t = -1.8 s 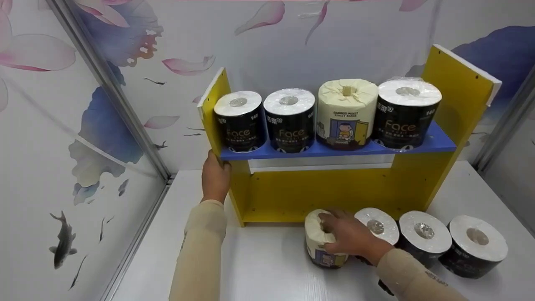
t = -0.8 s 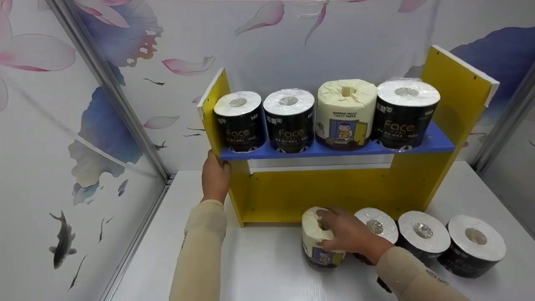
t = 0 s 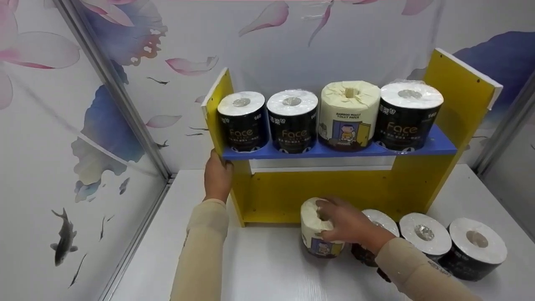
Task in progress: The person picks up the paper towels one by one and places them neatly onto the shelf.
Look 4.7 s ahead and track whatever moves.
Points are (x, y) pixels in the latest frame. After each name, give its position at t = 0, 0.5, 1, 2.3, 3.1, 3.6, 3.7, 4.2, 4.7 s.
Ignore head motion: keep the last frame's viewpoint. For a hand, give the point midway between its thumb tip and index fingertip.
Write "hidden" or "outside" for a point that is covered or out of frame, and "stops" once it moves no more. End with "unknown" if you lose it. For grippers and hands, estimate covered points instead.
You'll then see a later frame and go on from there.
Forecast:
cream-wrapped toilet paper roll with cartoon print: (322, 228) (317, 223) (315, 217) (302, 208) (293, 205) (287, 202) (286, 201) (283, 200) (277, 197)
right hand: (322, 220) (317, 212) (314, 207) (304, 198) (295, 196) (288, 194) (286, 195) (283, 194) (278, 192)

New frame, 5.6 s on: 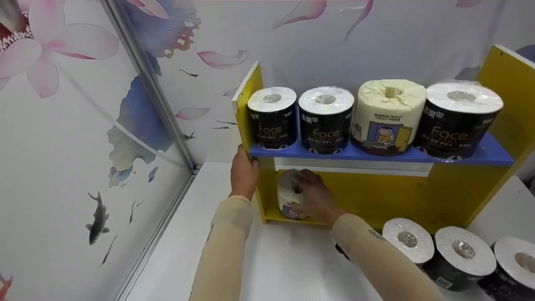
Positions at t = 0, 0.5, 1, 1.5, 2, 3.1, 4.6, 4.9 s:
right hand: (295, 192) (293, 192) (291, 191) (288, 191) (288, 189) (288, 190) (301, 190) (313, 191)

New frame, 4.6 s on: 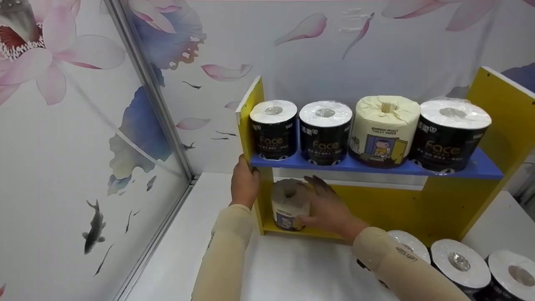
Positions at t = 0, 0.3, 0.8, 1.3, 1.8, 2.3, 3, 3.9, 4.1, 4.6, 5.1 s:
black-wrapped toilet paper roll: (405, 253) (405, 253) (405, 253) (405, 253) (405, 253) (405, 253) (404, 264) stops
right hand: (299, 201) (312, 202) (339, 208) (361, 219) (376, 228) (384, 236) (391, 245) (392, 249) stops

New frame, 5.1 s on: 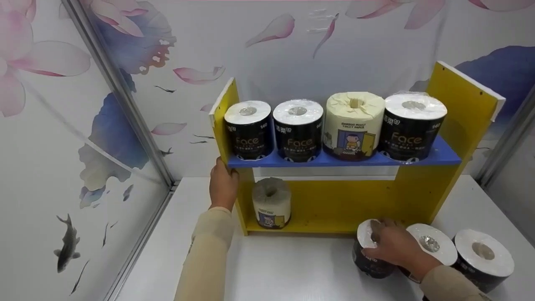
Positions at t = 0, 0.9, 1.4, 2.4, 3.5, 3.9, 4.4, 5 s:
black-wrapped toilet paper roll: (375, 249) (372, 249) (368, 247) (359, 243) (347, 231) (343, 225) (336, 218) (331, 212)
right hand: (369, 239) (365, 239) (362, 237) (355, 233) (344, 222) (341, 215) (332, 209) (326, 203)

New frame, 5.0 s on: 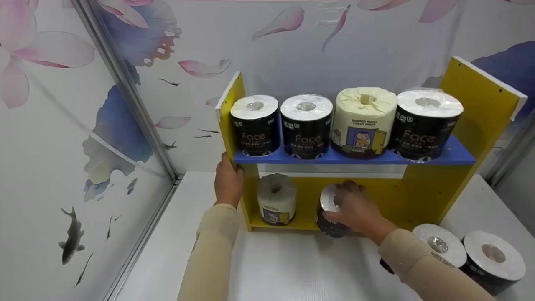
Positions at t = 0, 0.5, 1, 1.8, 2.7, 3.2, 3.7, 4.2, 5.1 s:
black-wrapped toilet paper roll: (338, 211) (333, 208) (329, 206) (323, 204) (319, 203) stops
right hand: (332, 201) (326, 200) (322, 198) (317, 197) (314, 193) (312, 194) stops

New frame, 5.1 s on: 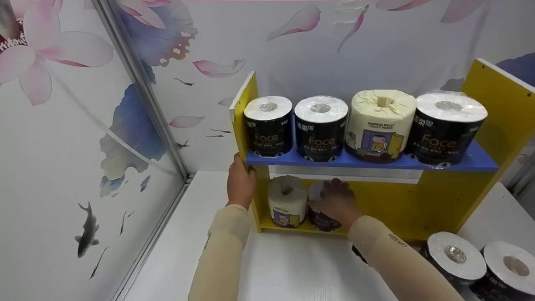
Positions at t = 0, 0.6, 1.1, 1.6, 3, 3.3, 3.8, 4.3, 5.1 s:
right hand: (321, 196) (322, 192) (334, 198) (346, 212) (422, 236) (429, 244) (430, 248) (431, 250) (435, 254)

